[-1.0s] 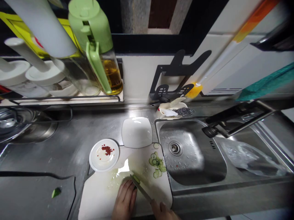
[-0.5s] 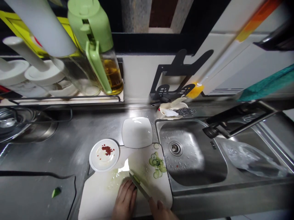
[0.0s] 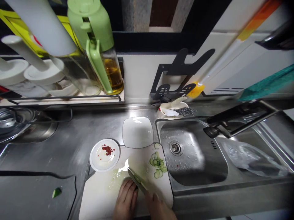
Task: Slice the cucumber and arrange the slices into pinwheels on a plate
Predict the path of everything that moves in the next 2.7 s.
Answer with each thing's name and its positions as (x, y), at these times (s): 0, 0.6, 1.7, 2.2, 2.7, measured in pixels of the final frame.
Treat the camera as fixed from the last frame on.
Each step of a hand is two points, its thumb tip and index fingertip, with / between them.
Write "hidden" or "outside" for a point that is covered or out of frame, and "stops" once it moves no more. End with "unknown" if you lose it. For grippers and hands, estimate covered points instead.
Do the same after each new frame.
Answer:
green cucumber: (130, 182) (135, 186) (132, 182) (131, 182) (130, 181)

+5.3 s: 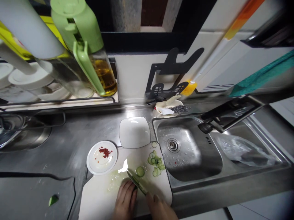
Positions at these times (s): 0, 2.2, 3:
right hand: (157, 204)/(146, 199) (162, 213)/(149, 203) (153, 198)/(142, 190)

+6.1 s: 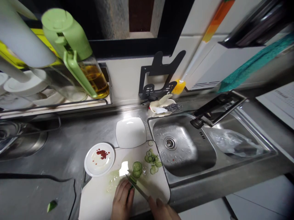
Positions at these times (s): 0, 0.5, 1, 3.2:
kitchen knife: hidden (136, 185) (132, 178) (135, 184)

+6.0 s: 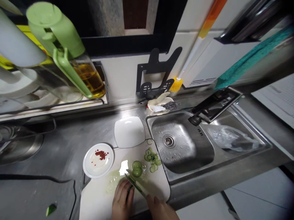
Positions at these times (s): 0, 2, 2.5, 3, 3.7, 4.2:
kitchen knife: hidden hidden hidden (137, 186) (132, 179) (134, 178)
green cucumber: (129, 186) (130, 186) (130, 186) (129, 187) (128, 186) (114, 197)
left hand: (131, 188)/(132, 182) (131, 189)/(132, 182) (130, 189)/(132, 183) (130, 188)/(132, 183) (130, 189)/(132, 183) (116, 196)/(114, 185)

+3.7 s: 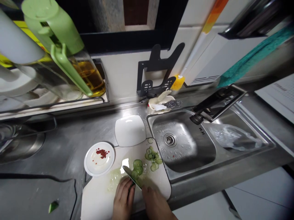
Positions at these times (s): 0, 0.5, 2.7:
green cucumber: (129, 185) (115, 195) (83, 217)
left hand: (131, 187)/(133, 181) (117, 194)/(115, 184) (119, 189)/(121, 184)
right hand: (151, 195)/(143, 192) (151, 191)/(142, 184) unknown

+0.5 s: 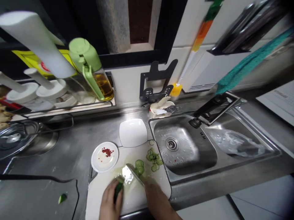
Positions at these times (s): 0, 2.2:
green cucumber: (118, 190) (89, 207)
left hand: (120, 191)/(118, 181) (122, 185)/(123, 181)

